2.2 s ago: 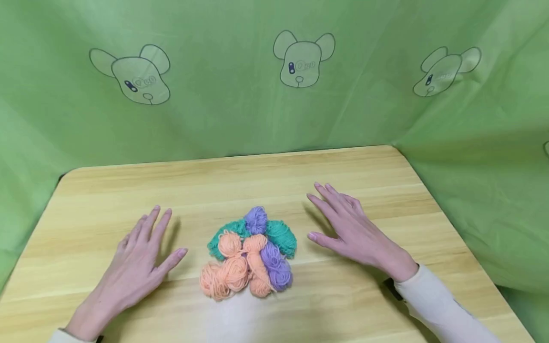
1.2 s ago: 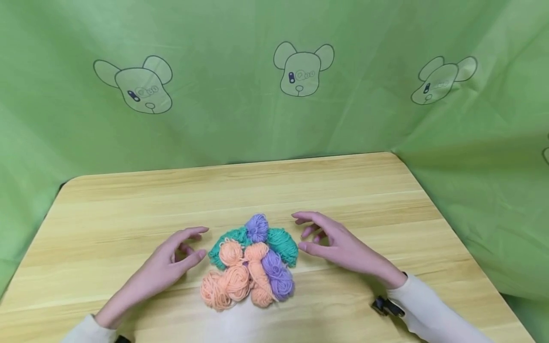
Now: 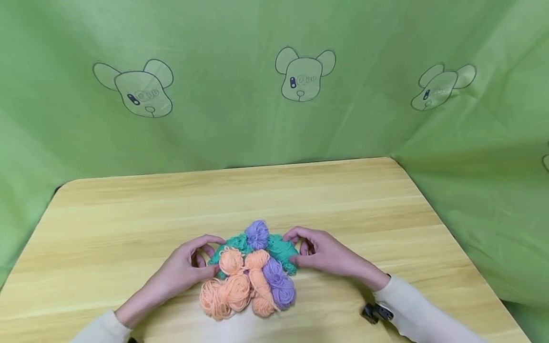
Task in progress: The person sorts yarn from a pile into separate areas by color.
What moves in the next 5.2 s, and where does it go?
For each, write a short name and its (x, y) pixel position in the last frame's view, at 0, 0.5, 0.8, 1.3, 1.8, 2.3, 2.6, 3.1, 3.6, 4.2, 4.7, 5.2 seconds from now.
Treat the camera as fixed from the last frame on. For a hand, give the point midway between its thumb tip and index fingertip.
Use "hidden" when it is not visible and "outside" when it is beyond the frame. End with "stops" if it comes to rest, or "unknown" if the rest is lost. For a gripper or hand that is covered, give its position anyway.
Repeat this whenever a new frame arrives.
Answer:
green yarn bundle: (282, 252) (283, 254) (287, 255) (290, 247) (287, 230) (283, 210) (278, 203) (271, 183) (268, 177) stops
right hand: (299, 251) (302, 253) (306, 253) (309, 242) (308, 227) (304, 210) (300, 200) (292, 183) stops

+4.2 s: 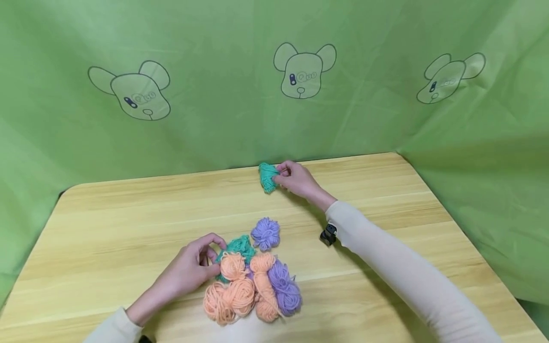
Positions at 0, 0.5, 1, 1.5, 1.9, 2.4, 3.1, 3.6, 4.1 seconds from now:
green yarn bundle with a frayed end: (236, 250) (237, 249) (236, 249) (236, 249) (236, 249) (237, 249) (235, 249) (233, 247) (228, 238)
left hand: (238, 258) (239, 258) (239, 258) (238, 258) (239, 259) (240, 258) (237, 256) (234, 252) (228, 241)
right hand: (289, 175) (290, 174) (292, 177) (295, 184) (296, 191) (293, 208) (283, 227) stops

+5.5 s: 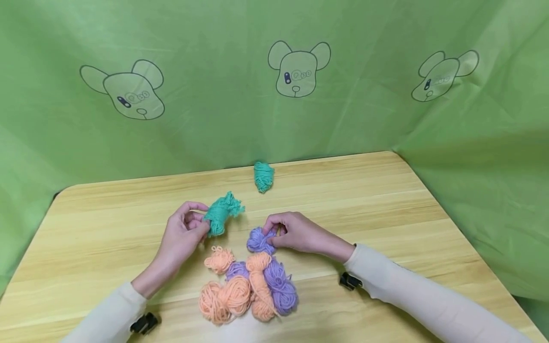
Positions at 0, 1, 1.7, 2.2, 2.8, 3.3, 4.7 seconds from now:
green yarn bundle with a frayed end: (222, 212) (226, 185) (230, 178) (233, 177) (235, 175) stops
left hand: (223, 216) (228, 191) (234, 182) (238, 180) (241, 179) (242, 180) (234, 196)

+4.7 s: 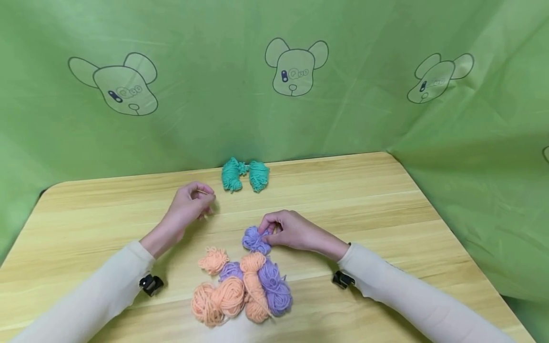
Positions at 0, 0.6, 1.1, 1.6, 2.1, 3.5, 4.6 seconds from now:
small loose purple yarn ball: (256, 240) (256, 241) (256, 241) (256, 241) (256, 240) (259, 241) (283, 226)
left hand: (228, 195) (236, 209) (237, 223) (239, 239) (246, 258) (246, 276) (248, 276)
right hand: (277, 239) (277, 239) (277, 239) (277, 238) (277, 238) (283, 238) (308, 225)

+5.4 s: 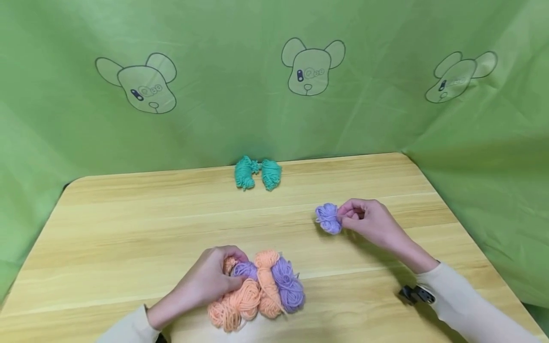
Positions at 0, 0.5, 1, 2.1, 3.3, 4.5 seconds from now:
small loose purple yarn ball: (329, 218) (350, 218) (370, 217) (395, 225) (404, 224) (400, 224)
right hand: (353, 219) (373, 218) (392, 218) (417, 225) (425, 222) (423, 222)

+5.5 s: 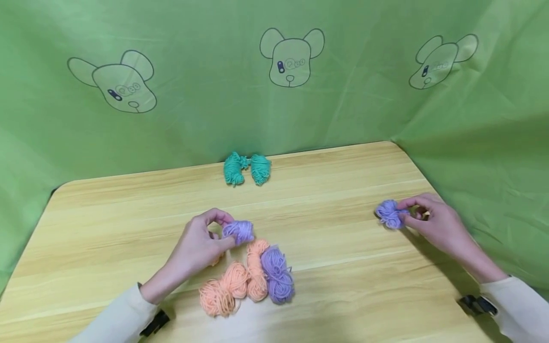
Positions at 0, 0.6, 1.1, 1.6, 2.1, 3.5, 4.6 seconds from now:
small wound purple yarn bundle: (238, 232) (269, 221) (287, 213) (298, 208) (325, 200) (363, 214) (367, 221)
left hand: (250, 232) (276, 221) (294, 215) (307, 208) (333, 201) (371, 212) (375, 219)
right hand: (411, 213) (409, 215) (405, 215) (403, 214) (403, 213) (401, 213) (394, 217)

